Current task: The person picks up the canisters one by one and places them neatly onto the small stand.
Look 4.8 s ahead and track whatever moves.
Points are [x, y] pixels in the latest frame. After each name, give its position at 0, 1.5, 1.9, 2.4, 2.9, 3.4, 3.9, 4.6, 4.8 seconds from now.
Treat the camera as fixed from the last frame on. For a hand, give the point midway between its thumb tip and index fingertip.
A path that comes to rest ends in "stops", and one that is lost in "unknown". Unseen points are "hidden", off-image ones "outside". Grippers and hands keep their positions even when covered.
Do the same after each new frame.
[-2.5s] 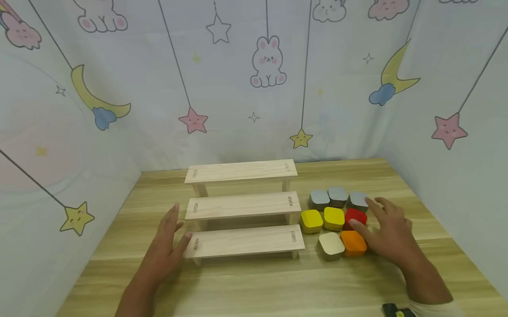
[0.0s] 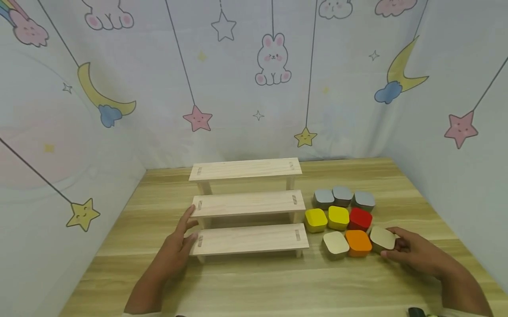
beige square canister: [382, 240] [377, 211] [353, 197] [333, 184] [304, 168] [271, 157] [235, 153] [208, 159] [206, 160]
right hand: [373, 241] [368, 215] [348, 203] [328, 189] [300, 172] [271, 162] [236, 159] [210, 164] [209, 166]

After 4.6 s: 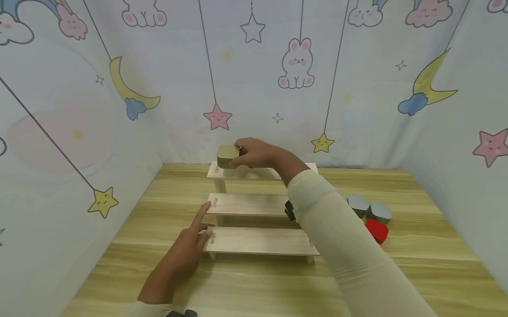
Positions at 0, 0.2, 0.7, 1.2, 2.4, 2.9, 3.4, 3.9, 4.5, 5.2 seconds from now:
right hand: [229, 162] [228, 164] [226, 167] [226, 168] [235, 160] [252, 169] [278, 182] [299, 200] [321, 224] [341, 245]

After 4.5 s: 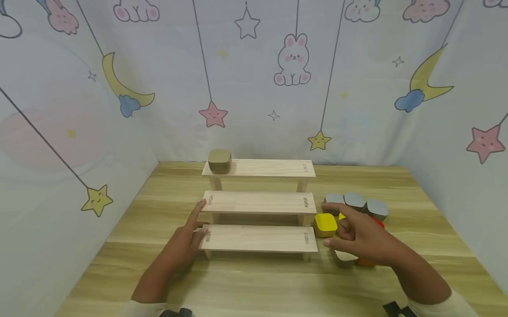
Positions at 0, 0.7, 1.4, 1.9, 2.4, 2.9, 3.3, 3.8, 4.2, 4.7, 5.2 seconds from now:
beige square canister: [344, 256] [344, 256] [344, 256] [344, 256] [346, 254] [347, 254] [346, 248] [347, 242] [345, 235] [324, 226] [305, 192]
right hand: [316, 222] [336, 243] [339, 246] [339, 247] [340, 247] [338, 247] [338, 242] [339, 238] [338, 229] [320, 217] [306, 185]

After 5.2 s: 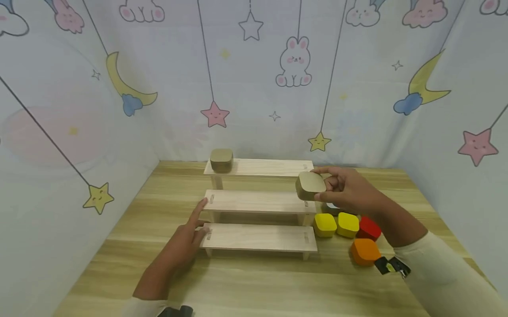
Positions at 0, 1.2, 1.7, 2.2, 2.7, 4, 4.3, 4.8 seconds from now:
beige square canister: [310, 186] [265, 160] [260, 158] stops
right hand: [307, 185] [261, 157] [256, 157] [256, 157] [256, 158] [279, 153] [291, 162] [314, 185]

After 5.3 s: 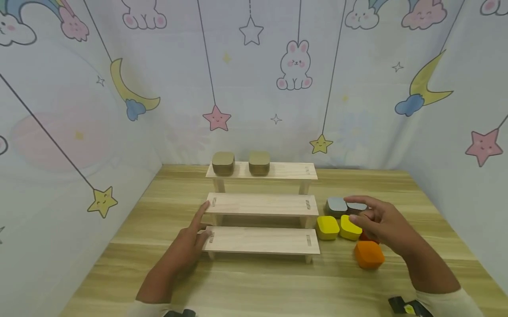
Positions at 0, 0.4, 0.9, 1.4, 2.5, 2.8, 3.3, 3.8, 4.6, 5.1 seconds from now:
orange square canister: [368, 254] [368, 254] [368, 254] [368, 254] [369, 254] [369, 255] [367, 254] [362, 239] [336, 199] [318, 176]
right hand: [341, 207] [351, 222] [362, 237] [364, 249] [361, 252] [361, 254] [359, 251] [355, 235] [329, 197] [309, 178]

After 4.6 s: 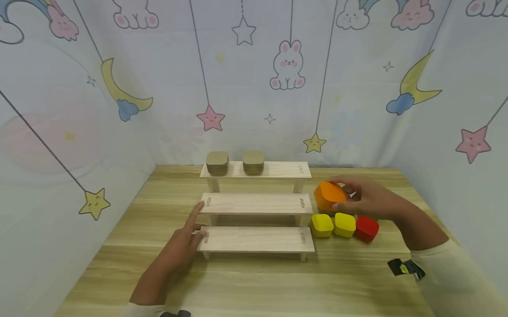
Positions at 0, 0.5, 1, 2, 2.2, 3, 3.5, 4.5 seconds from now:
orange square canister: [329, 196] [311, 175] [298, 163] [290, 163] stops
right hand: [323, 195] [303, 176] [290, 164] [283, 163] [283, 164] [296, 163] [314, 173] [342, 207]

